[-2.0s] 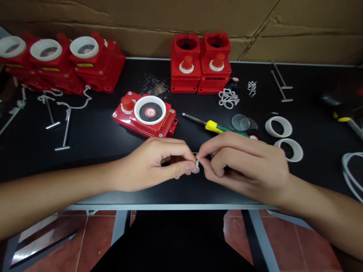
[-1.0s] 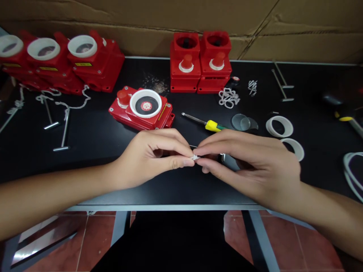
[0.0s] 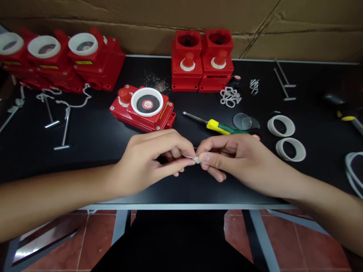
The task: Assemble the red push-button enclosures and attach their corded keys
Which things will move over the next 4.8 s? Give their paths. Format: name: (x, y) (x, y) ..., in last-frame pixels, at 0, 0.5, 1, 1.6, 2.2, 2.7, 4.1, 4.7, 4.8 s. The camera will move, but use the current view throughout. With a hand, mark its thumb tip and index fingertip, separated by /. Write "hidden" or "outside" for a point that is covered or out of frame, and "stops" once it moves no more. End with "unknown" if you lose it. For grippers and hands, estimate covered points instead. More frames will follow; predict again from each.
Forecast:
white cord: (196, 159) (195, 161) (195, 161) (196, 161) (196, 159) (196, 158) (202, 167) (201, 162) (203, 162)
left hand: (196, 164)/(194, 165) (193, 164)/(197, 166) (193, 162)/(197, 165) (191, 162)/(194, 162) (193, 165)/(193, 167) (192, 162)/(197, 161) (192, 163)/(192, 171) (190, 162)/(186, 171) (189, 162)/(185, 171)
right hand: (183, 164)/(202, 171) (182, 167)/(201, 171) (180, 172)/(194, 169) (181, 161)/(197, 168) (199, 160)/(195, 164) (203, 157)/(202, 167) (199, 163)/(201, 170) (199, 162)/(193, 168) (202, 159)/(197, 169)

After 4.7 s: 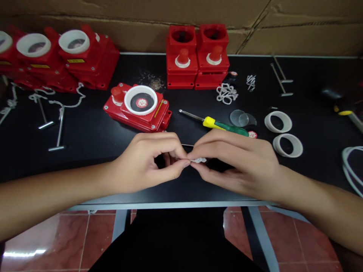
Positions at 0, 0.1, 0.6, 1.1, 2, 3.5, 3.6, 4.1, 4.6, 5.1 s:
white cord: (197, 160) (199, 160) (194, 158) (194, 152) (194, 156) (193, 152) (192, 153) (191, 152) (189, 156) (190, 150)
left hand: (186, 161)/(182, 169) (186, 161)/(182, 169) (183, 161)/(176, 172) (181, 157)/(178, 166) (182, 157)/(179, 165) (182, 158)/(179, 166) (181, 157)/(178, 167) (182, 157)/(180, 166) (190, 160)/(180, 160) (191, 159)/(188, 149)
right hand: (195, 160)/(189, 166) (198, 157)/(193, 167) (208, 150)/(209, 163) (208, 150)/(206, 155) (207, 148)/(208, 159) (201, 148)/(199, 159) (202, 147)/(200, 156) (199, 154)/(191, 148) (194, 156)/(186, 158) (195, 150)/(193, 157)

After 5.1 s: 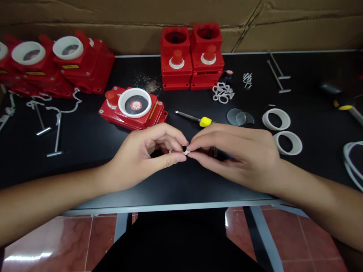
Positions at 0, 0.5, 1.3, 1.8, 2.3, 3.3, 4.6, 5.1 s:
red enclosure with white ring and label: (133, 110) (133, 110) (133, 110) (133, 110) (133, 110) (137, 116) (118, 73) (119, 70)
white cord: (187, 152) (182, 156) (175, 163) (191, 159) (195, 152) (176, 143) (120, 125) (100, 108)
metal T-shaped key: (190, 147) (190, 147) (190, 147) (190, 147) (190, 147) hidden (135, 134) (123, 127)
left hand: (188, 160)/(184, 151) (189, 158)/(184, 160) (178, 166)/(178, 170) (187, 160)/(181, 168) (184, 158)/(190, 159) (144, 122)/(150, 96) (104, 82)/(131, 67) (147, 140)/(156, 141)
right hand: (192, 152)/(189, 158) (193, 153)/(192, 163) (190, 159)/(185, 167) (200, 150)/(197, 164) (212, 142)/(211, 156) (199, 148)/(199, 153) (137, 124)/(137, 122) (287, 52)/(274, 53)

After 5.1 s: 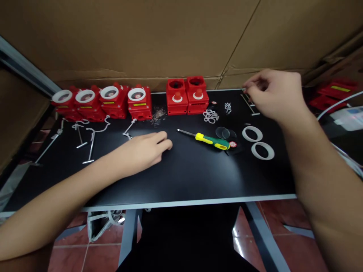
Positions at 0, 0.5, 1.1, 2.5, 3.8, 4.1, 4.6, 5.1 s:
metal T-shaped key: (141, 142) (134, 137) stops
red enclosure cover with round opening: (177, 91) (177, 91) (172, 92) (179, 153) (192, 156) (191, 171) (185, 172) (190, 170)
red enclosure base with switch: (178, 109) (178, 109) (173, 105) (178, 166) (174, 132) stops
white plastic ring: (252, 134) (252, 134) (252, 134) (252, 134) (253, 133) (250, 109) (198, 167) (190, 170)
left hand: (157, 152)/(163, 153) (162, 145)/(168, 144) (162, 147)/(166, 146) (170, 157)/(176, 127) (182, 177)/(180, 139) (180, 182)/(189, 162) (181, 188)/(184, 160) (184, 191)/(181, 163)
right hand: (250, 91)/(242, 92) (193, 127)/(184, 116) (160, 107)/(169, 93) (188, 171)/(165, 157) (248, 135)/(254, 130) (244, 114)/(248, 105) (190, 180)/(190, 164) (186, 187)/(184, 168)

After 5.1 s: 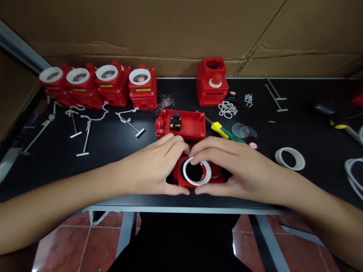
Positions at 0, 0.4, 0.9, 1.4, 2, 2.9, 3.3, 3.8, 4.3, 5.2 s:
red enclosure cover with round opening: (197, 172) (198, 167) (198, 165) (199, 166) (201, 164) stops
white plastic ring: (197, 171) (196, 166) (195, 162) (195, 162) (197, 161) stops
left hand: (188, 194)/(187, 163) (190, 186)/(184, 157) (180, 169)/(185, 157) (184, 173)/(188, 156) (189, 172)/(185, 155) (189, 170)/(185, 154) stops
right hand: (192, 193)/(191, 171) (210, 173)/(205, 167) (208, 172)/(206, 170) (207, 171)/(206, 170) (206, 170)/(204, 163) (203, 168)/(195, 156) (198, 171)/(195, 157) (208, 170)/(193, 153) (199, 171)/(192, 154) (204, 167)/(195, 153)

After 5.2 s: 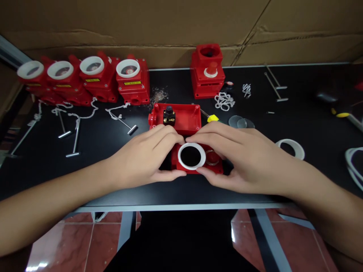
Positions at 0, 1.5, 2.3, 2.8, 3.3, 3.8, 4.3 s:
right hand: (200, 163)/(190, 149) (212, 145)/(202, 145) (210, 147)/(208, 154) (204, 159)/(196, 147) (197, 165)/(208, 155) (203, 159)/(198, 146) (195, 165)/(202, 150)

